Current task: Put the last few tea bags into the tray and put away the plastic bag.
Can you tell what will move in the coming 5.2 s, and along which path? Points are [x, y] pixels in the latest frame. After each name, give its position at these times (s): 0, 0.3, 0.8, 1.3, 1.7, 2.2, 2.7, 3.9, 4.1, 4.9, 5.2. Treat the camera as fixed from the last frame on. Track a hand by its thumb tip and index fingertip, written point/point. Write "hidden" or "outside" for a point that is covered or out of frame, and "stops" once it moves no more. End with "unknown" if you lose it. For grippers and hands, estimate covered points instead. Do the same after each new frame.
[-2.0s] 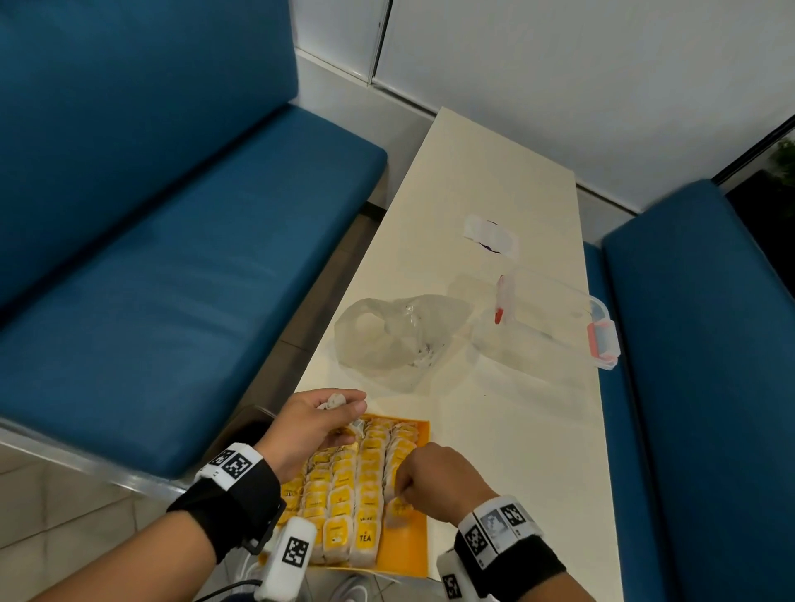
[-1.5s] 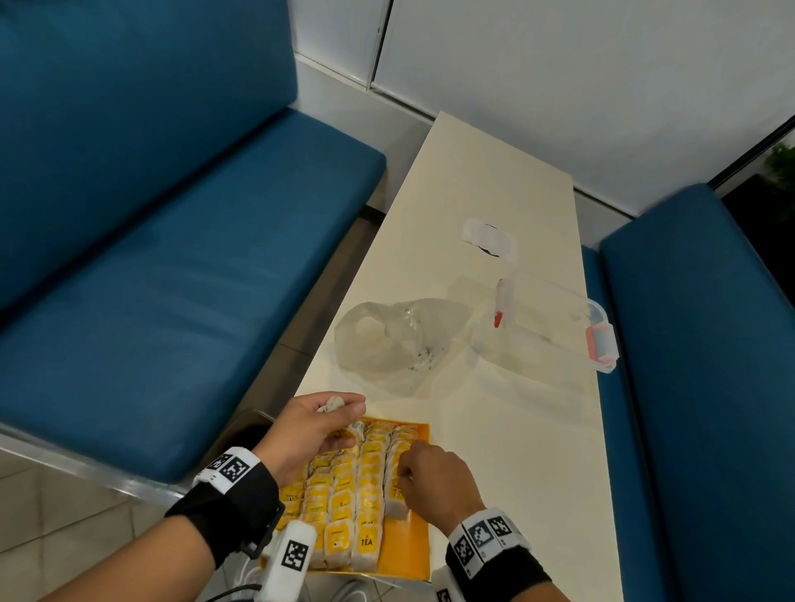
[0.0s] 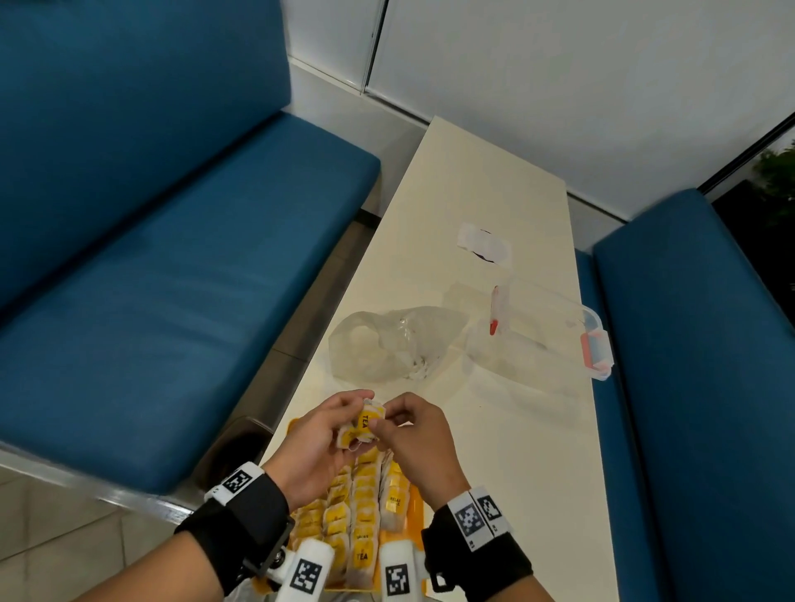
yellow-tagged tea bag: hidden hidden [373, 429] [375, 433] [394, 426] [406, 466] [411, 521] [394, 526] stops
yellow-tagged tea bag: [370, 420] [378, 413] [374, 402] [361, 391] [360, 398] [356, 404] [354, 401] [354, 408] [370, 420] [375, 419] [377, 418]
left hand: [360, 402]/[375, 397] [365, 412]/[376, 397] [375, 404]/[379, 398] [362, 391]/[371, 395] [359, 398]/[369, 400] [355, 405]/[366, 405] [355, 403]/[364, 404] [357, 409]/[363, 407] [366, 414]/[378, 415] [367, 418]/[383, 415] [362, 410]/[376, 403]
right hand: [372, 421]/[380, 419] [391, 408]/[389, 406] [379, 421]/[384, 409] [381, 439]/[364, 417] [404, 424]/[391, 419] [415, 456]/[410, 459] [419, 503]/[405, 503] [399, 489]/[394, 481] [404, 441]/[405, 427] [399, 424]/[393, 421] [387, 439]/[383, 435]

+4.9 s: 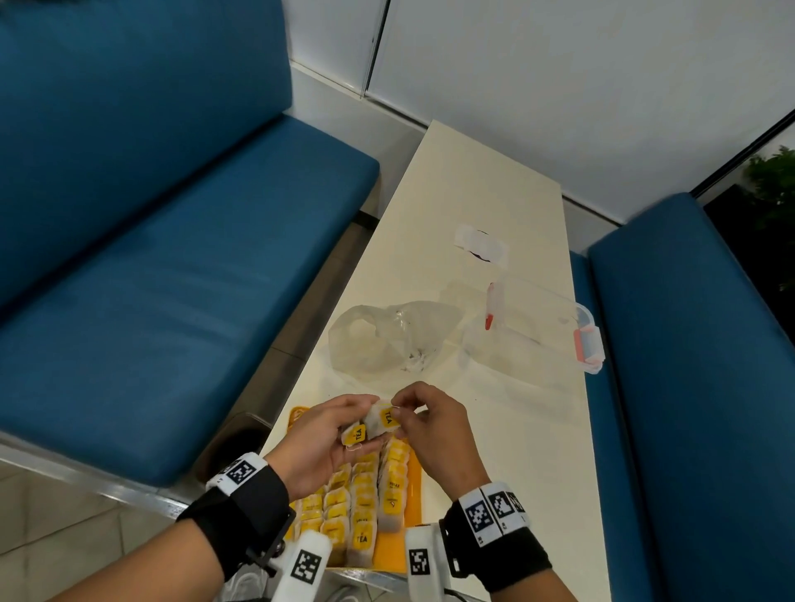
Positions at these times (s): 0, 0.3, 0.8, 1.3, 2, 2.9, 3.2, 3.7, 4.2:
yellow-tagged tea bag: [385, 417] [373, 421] [380, 416] [397, 436] [395, 547] [393, 516] [393, 516] [393, 516] hidden
yellow-tagged tea bag: [374, 406] [376, 405] [375, 399] [360, 371] [360, 390] [366, 394] [393, 404] [393, 415] [398, 547]
yellow-tagged tea bag: [355, 434] [350, 425] [351, 424] [340, 394] [339, 409] [344, 414] [368, 430] [340, 430] [334, 429]
left hand: [367, 405]/[382, 403] [362, 397]/[375, 391] [370, 395]/[376, 399] [348, 368]/[353, 368] [350, 383]/[354, 383] [356, 387]/[361, 389] [386, 402]/[393, 401] [364, 413]/[370, 399] [354, 404]/[360, 398]
right hand: [397, 410]/[392, 407] [386, 424]/[382, 419] [390, 416]/[385, 403] [411, 430]/[398, 418] [408, 536]/[395, 541] [395, 464]/[396, 452] [395, 401]/[398, 398] [399, 415]/[395, 413] [409, 528]/[395, 530]

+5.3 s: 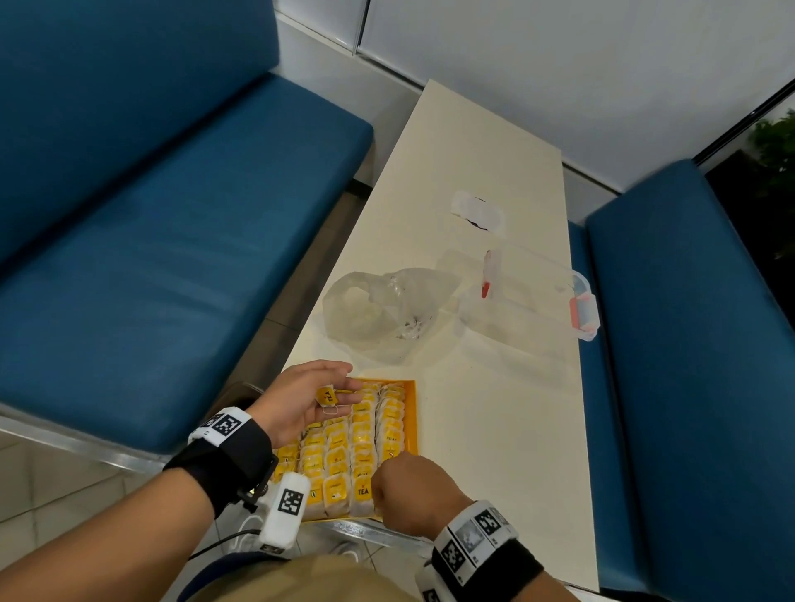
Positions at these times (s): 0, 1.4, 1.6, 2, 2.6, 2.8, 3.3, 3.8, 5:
orange tray of tea bags: [348, 451] [348, 451] [348, 451] [348, 451] [348, 451] [348, 451] [346, 445] [346, 444] [395, 438]
yellow-tagged tea bag: [327, 396] [369, 374] [383, 380] [384, 386] [381, 386] [394, 436] [390, 488] hidden [428, 496]
left hand: [346, 372]/[354, 369] [368, 345]/[402, 363] [381, 353]/[402, 365] [378, 377]/[384, 367] [392, 398]/[395, 390] [354, 388]/[354, 372] [294, 387]/[303, 383] [294, 385]/[307, 385] [338, 405]/[341, 372]
right hand: [396, 499]/[392, 504] [365, 399]/[366, 362] [388, 377]/[385, 365] [388, 397]/[377, 384] [401, 386]/[398, 384] [404, 426]/[399, 429] [404, 470]/[394, 476] [409, 476]/[397, 474] [456, 441]/[454, 431]

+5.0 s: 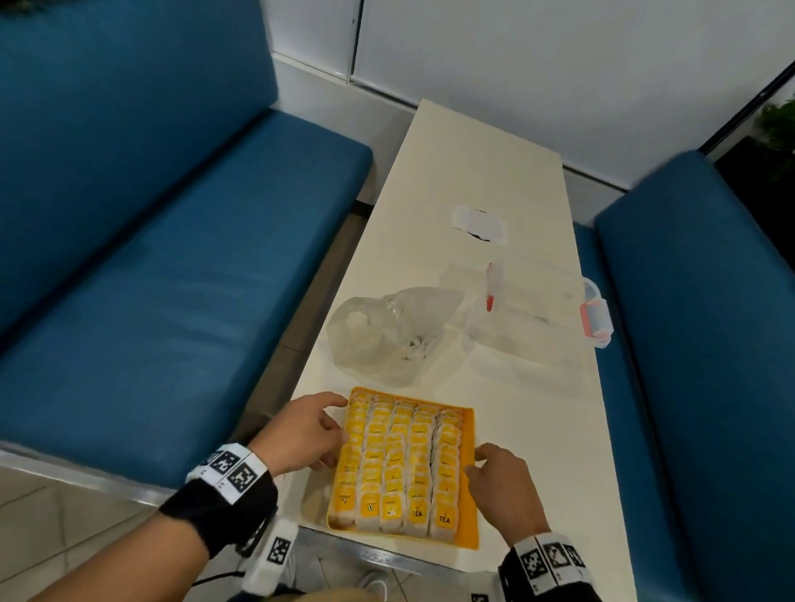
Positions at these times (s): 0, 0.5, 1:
orange tray of tea bags: [405, 465] [440, 465] [440, 465]
clear plastic bag: [391, 329] [391, 329] [339, 329]
left hand: [345, 434]/[348, 400] [328, 370]/[321, 339] [340, 360]/[340, 284]
right hand: [470, 464]/[468, 453] [467, 383]/[467, 333] [334, 331]/[333, 308]

